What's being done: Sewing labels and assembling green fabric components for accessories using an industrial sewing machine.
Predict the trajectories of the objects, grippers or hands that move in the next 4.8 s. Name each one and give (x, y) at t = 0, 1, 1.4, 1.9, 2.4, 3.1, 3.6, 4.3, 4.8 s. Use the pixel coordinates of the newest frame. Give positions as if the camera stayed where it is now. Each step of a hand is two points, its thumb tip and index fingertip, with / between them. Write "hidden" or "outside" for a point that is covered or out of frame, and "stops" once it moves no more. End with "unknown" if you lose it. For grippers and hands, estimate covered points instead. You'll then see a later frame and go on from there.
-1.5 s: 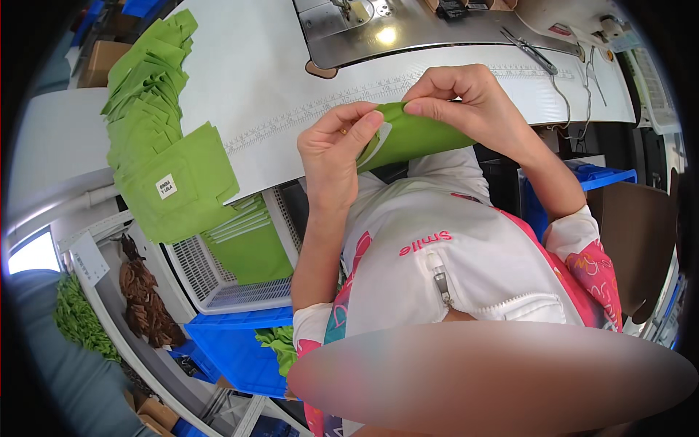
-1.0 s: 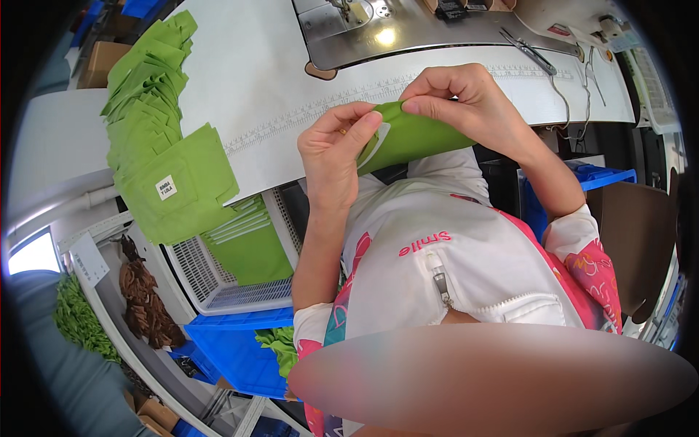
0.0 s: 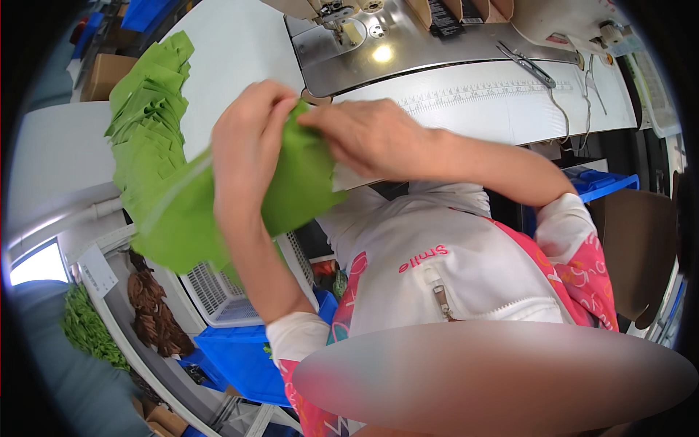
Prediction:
green fabric pouch lining with white zipper: (257, 191) (289, 112) (290, 109) (290, 100) (291, 101) (288, 97) (273, 94) (271, 86) (270, 84)
left hand: (284, 105)/(282, 103) (339, 53)/(330, 55) (335, 48)/(328, 51) (334, 38)/(327, 32) (336, 39)/(327, 25) (331, 37)/(320, 23) (344, 76)/(346, 64) (339, 75)/(341, 66) (339, 62)/(342, 54)
right hand: (329, 142)/(311, 126) (371, 71)/(371, 64) (368, 64)/(369, 60) (368, 60)/(368, 55) (367, 59)/(367, 53) (364, 54)/(364, 50) (373, 56)/(360, 49) (373, 48)/(353, 42) (375, 46)/(355, 38)

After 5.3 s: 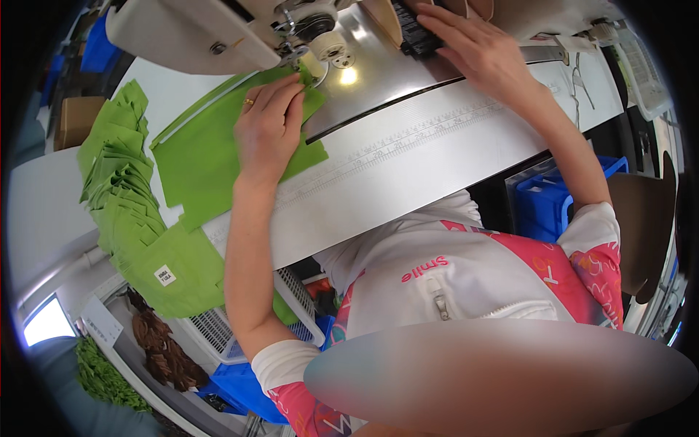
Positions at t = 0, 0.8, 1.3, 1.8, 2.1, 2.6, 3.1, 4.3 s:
black printed care label: (421, 38) (417, 40) (404, 64) (401, 89) (408, 93) (384, 134) (370, 132) (334, 148)
black printed care label: hidden hidden hidden (440, 14) (410, 95) (384, 134) (370, 132) (334, 148)
left hand: (301, 95)/(299, 86) (413, 107)/(413, 92) (405, 73)/(427, 73) (405, 86)/(415, 75) (403, 86)/(424, 78) (382, 143)/(388, 136) (357, 135)/(353, 123) (325, 146)/(323, 138)
right hand: (444, 45)/(436, 34) (425, 46)/(421, 34) (434, 100)/(436, 91) (460, 32)/(451, 24) (438, 129)/(436, 112) (413, 121)/(408, 118) (411, 121)/(404, 118) (401, 123)/(391, 122)

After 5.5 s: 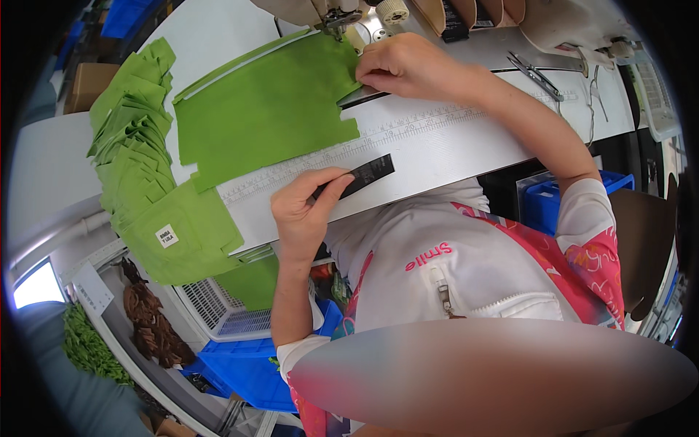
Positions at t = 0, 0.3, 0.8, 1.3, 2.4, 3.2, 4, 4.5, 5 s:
green fabric pouch lining with white zipper: (265, 107) (266, 107) (261, 99) (273, 97) (274, 96) (273, 96) (268, 99) (267, 98) (265, 94)
black printed care label: (356, 178) (384, 145) (329, 78) (320, 67) (321, 64) (317, 71) hidden hidden hidden
black printed care label: (356, 178) (384, 145) (329, 78) (320, 67) (321, 64) (317, 71) hidden hidden hidden
left hand: (346, 179)/(342, 168) (371, 148)/(367, 139) (315, 72)/(313, 66) (314, 60)/(312, 61) (311, 56)/(309, 60) (294, 55)/(289, 43) (334, 102)/(342, 94) (336, 102)/(345, 93) (337, 94)/(345, 85)
right hand: (369, 82)/(365, 73) (363, 61)/(358, 49) (381, 113)/(362, 93) (387, 119)/(370, 97) (388, 65)/(364, 55) (383, 68)/(357, 58) (381, 68)/(358, 58) (381, 67)/(359, 56) (388, 71)/(363, 63)

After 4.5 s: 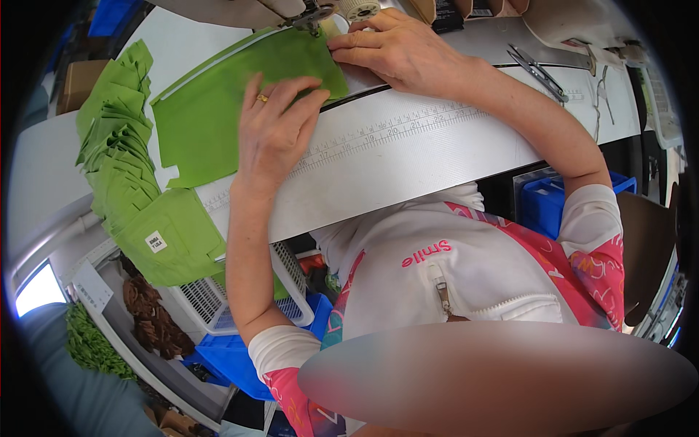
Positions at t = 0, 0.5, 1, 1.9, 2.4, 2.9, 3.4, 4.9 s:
green fabric pouch lining with white zipper: (238, 105) (237, 100) (212, 82) (208, 72) (303, 139) (293, 164) (284, 176) (291, 177)
left hand: (313, 104)/(322, 93) (315, 94)/(322, 85) (301, 48)/(302, 40) (302, 38)/(304, 33) (307, 136)/(283, 136) (308, 126)/(278, 85) (278, 88)/(275, 78) (287, 82)/(285, 74)
right hand: (362, 63)/(337, 52) (371, 66)/(342, 60) (355, 47)/(337, 38) (371, 38)/(356, 26) (365, 36)/(353, 25) (363, 47)/(356, 33) (326, 150)/(320, 130) (339, 126)/(311, 118)

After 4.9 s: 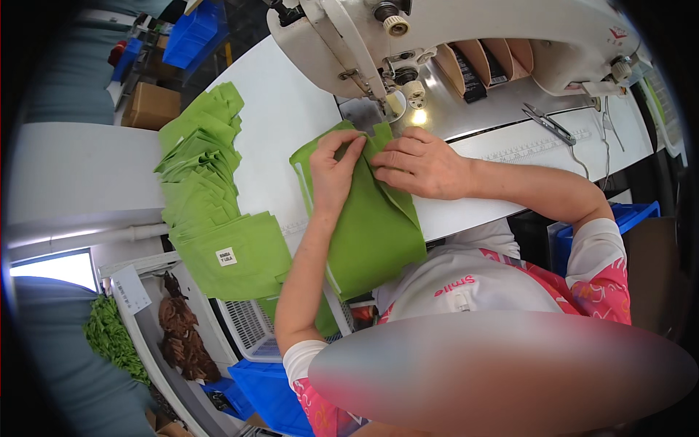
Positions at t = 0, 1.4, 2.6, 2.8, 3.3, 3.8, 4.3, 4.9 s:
green fabric pouch lining with white zipper: (360, 213) (366, 205) (363, 206) (365, 205) (369, 196) (371, 201) stops
left hand: (360, 141)/(359, 134) (366, 137)/(364, 119) (375, 142)/(375, 131) (376, 139)/(377, 127) (379, 128)/(380, 116) (396, 180)/(387, 139) (420, 266)/(421, 240) (418, 257)/(427, 255)
right hand: (399, 176)/(379, 167) (408, 172)/(394, 161) (408, 152)/(399, 143) (409, 150)/(400, 141) (410, 134)/(400, 124) (424, 173)/(408, 159) (442, 254)/(434, 251) (443, 261)/(443, 267)

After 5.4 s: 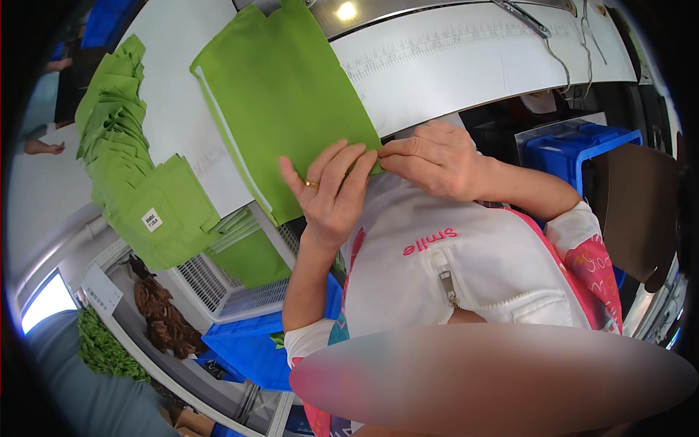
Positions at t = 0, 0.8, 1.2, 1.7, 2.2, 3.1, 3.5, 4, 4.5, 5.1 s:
green fabric pouch lining with white zipper: (282, 105) (260, 65) (249, 46) (236, 30) (222, 21) outside (224, 5) (224, 5) outside (242, 120)
left hand: (363, 165)/(369, 159) (331, 116)/(338, 93) (309, 75)/(318, 55) (297, 44)/(306, 30) (280, 22)/(294, 10) (272, 57)/(267, 41) (174, 184)/(154, 183) (216, 99)/(191, 85) (232, 14)/(218, 7) (283, 110)/(259, 74)
right hand: (402, 165)/(394, 159) (384, 108)/(380, 100) (357, 65)/(353, 58) (337, 32)/(326, 27) (331, 15)/(309, 7) outside outside outside (343, 1)/outside (332, 7)/outside

